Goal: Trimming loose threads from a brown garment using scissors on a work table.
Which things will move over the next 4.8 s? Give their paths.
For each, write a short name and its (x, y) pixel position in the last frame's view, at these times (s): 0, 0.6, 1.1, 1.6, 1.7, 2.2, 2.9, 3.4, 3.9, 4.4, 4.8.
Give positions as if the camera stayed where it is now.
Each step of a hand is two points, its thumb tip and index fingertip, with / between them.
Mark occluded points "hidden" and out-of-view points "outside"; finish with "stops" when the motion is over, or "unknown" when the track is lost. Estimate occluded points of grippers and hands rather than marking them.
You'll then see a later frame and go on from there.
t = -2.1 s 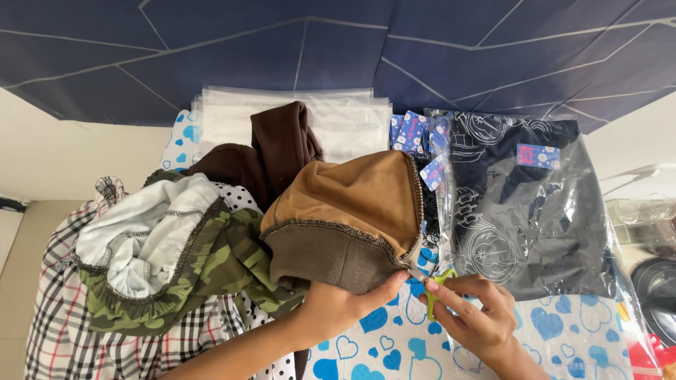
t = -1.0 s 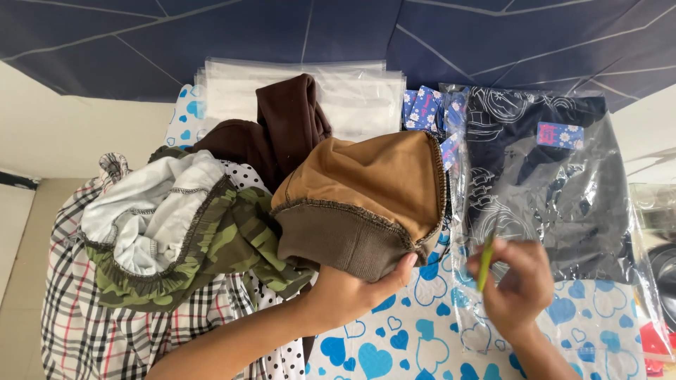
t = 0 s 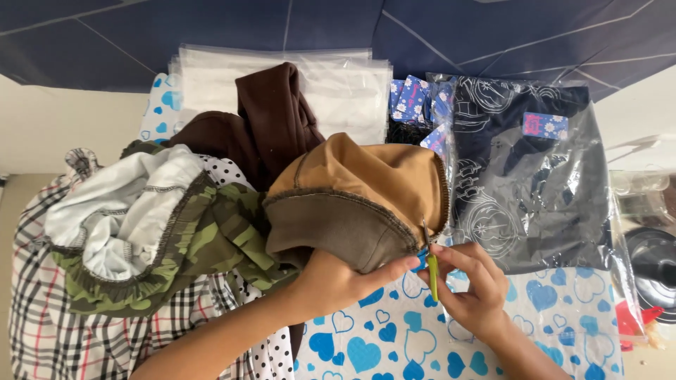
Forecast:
tan and brown garment with ribbed band: (356, 203) (352, 197) (356, 199) (357, 199) (356, 200) (364, 206) (364, 207) (367, 209) (370, 210) (372, 214) (373, 216)
small green-handled scissors: (432, 261) (432, 269) (427, 269) (427, 271) (427, 270) (441, 275) (427, 267) (426, 266) (431, 269) (427, 271) (423, 273)
left hand: (412, 264)/(373, 276) (403, 252)/(367, 264) (407, 255)/(389, 263) (408, 257)/(388, 265) (410, 261)/(379, 267) (406, 251)/(370, 281) (400, 260)/(387, 266) (385, 253)/(403, 237) (404, 248)/(381, 265) (391, 253)/(408, 245) (383, 255)/(403, 241)
right hand: (421, 270)/(437, 250) (419, 283)/(437, 263) (416, 276)/(429, 264) (415, 281)/(430, 266) (416, 278)/(430, 265) (424, 283)/(446, 263) (418, 274)/(427, 266) (423, 269)/(426, 263) (423, 276)/(437, 264) (419, 278)/(427, 268) (416, 278)/(423, 270)

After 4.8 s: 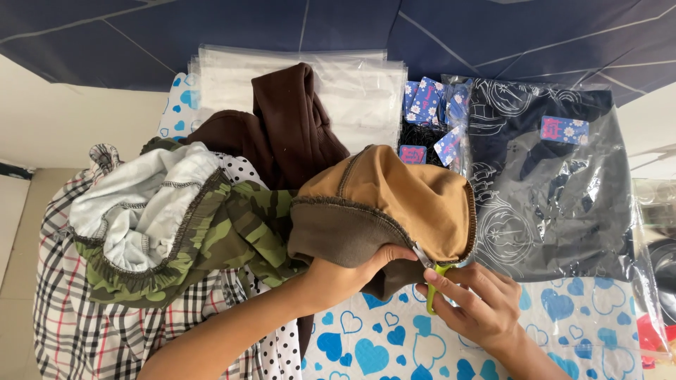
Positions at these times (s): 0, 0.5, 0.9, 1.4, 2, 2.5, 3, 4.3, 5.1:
tan and brown garment with ribbed band: (381, 215) (383, 216) (385, 219) (379, 218) (369, 213) (366, 211) (366, 211) (373, 215) (364, 200)
left hand: (391, 255)/(412, 241) (391, 265)/(417, 251) (412, 271)/(429, 273) (423, 267)/(385, 293) (407, 257)/(413, 241) (401, 260)/(409, 259) (409, 248)/(387, 248) (413, 253)/(384, 275) (404, 243)/(392, 239)
right hand: (424, 278)/(431, 271) (431, 277)/(434, 270) (423, 287)/(434, 272) (431, 277)/(441, 264) (422, 278)/(435, 264) (420, 275)/(435, 264) (424, 272)/(433, 262) (427, 273)/(442, 258) (417, 278)/(431, 267)

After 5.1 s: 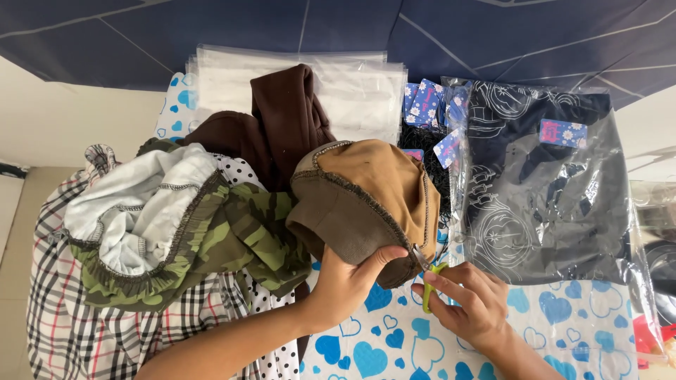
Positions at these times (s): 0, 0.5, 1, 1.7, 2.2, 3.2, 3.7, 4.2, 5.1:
left hand: (404, 249)/(392, 245) (404, 248)/(392, 247) (405, 248)/(389, 252) (406, 249)/(387, 254) (398, 241)/(405, 219) (407, 247)/(404, 245) (401, 239)/(388, 211) (412, 251)/(410, 243) (409, 250)/(403, 243)
right hand: (416, 284)/(430, 273) (420, 286)/(431, 274) (422, 291)/(438, 280) (433, 276)/(454, 266) (421, 286)/(436, 273) (423, 279)/(431, 266) (420, 285)/(437, 269) (420, 278)/(431, 265) (422, 284)/(436, 267)

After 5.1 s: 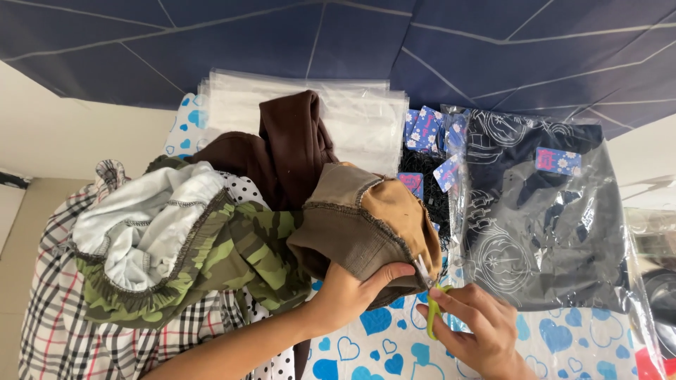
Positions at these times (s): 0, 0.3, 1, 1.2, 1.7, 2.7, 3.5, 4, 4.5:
tan and brown garment with ribbed band: (365, 227) (365, 227) (365, 225) (364, 224) (369, 224) (357, 226) (349, 222) stops
left hand: (410, 270)/(404, 262) (412, 271)/(406, 260) (401, 271)/(391, 246) (405, 268)/(376, 262) (407, 272)/(408, 258) (412, 283)/(399, 294) (399, 275)/(403, 259) (401, 266)/(409, 249) (401, 265)/(409, 250)

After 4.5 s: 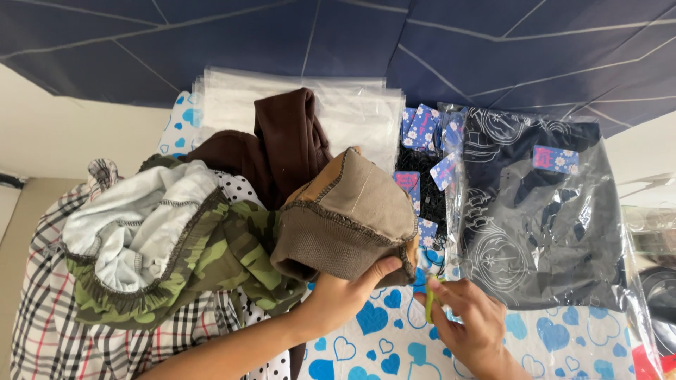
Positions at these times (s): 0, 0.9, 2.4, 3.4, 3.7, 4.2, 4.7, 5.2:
tan and brown garment with ribbed band: (345, 220) (343, 211) (341, 211) (346, 217) (344, 214) (344, 213) (348, 201) (355, 206)
small green-handled scissors: (431, 285) (430, 287) (432, 286) (429, 285) (437, 286) (437, 279) (457, 273) (452, 270)
left hand: (397, 259)/(406, 245) (402, 261)/(404, 252) (395, 256)/(393, 260) (403, 267)/(406, 260) (402, 265)/(403, 264) (401, 266)/(403, 255) (390, 238)/(374, 205) (412, 271)/(408, 271)
right hand: (417, 294)/(431, 277) (415, 296)/(426, 289) (423, 292)/(440, 275) (420, 294)/(431, 284) (422, 294)/(440, 285) (428, 283)/(437, 278) (449, 270)/(465, 265) (438, 277)/(460, 263)

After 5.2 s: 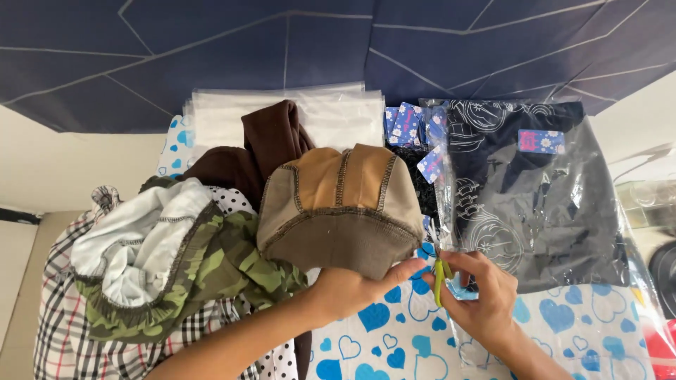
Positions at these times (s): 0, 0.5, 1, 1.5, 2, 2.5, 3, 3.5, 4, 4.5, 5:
tan and brown garment with ribbed band: (340, 211) (336, 213) (335, 219) (336, 221) (339, 223) (340, 226) (342, 226) (344, 226) (343, 223) stops
small green-handled scissors: (439, 264) (432, 273) (440, 275) (437, 272) (434, 275) (437, 273) (432, 276) (439, 270) stops
left hand: (400, 268)/(396, 268) (396, 251)/(372, 281) (380, 272)/(401, 259) (379, 274)/(403, 263) (382, 281)/(405, 270) (384, 282)/(408, 272) (386, 284)/(409, 274) (369, 282)/(404, 272) (399, 273)/(403, 249) (363, 276)/(398, 260) (369, 273)/(392, 250)
right hand: (427, 272)/(446, 256) (424, 282)/(435, 272) (426, 283)/(444, 270) (425, 283)/(440, 272) (424, 286)/(438, 277) (427, 284)/(440, 274) (428, 282)/(434, 279) (426, 279)/(440, 269) (425, 283)/(435, 275) (423, 286)/(439, 268) (422, 283)/(438, 265)

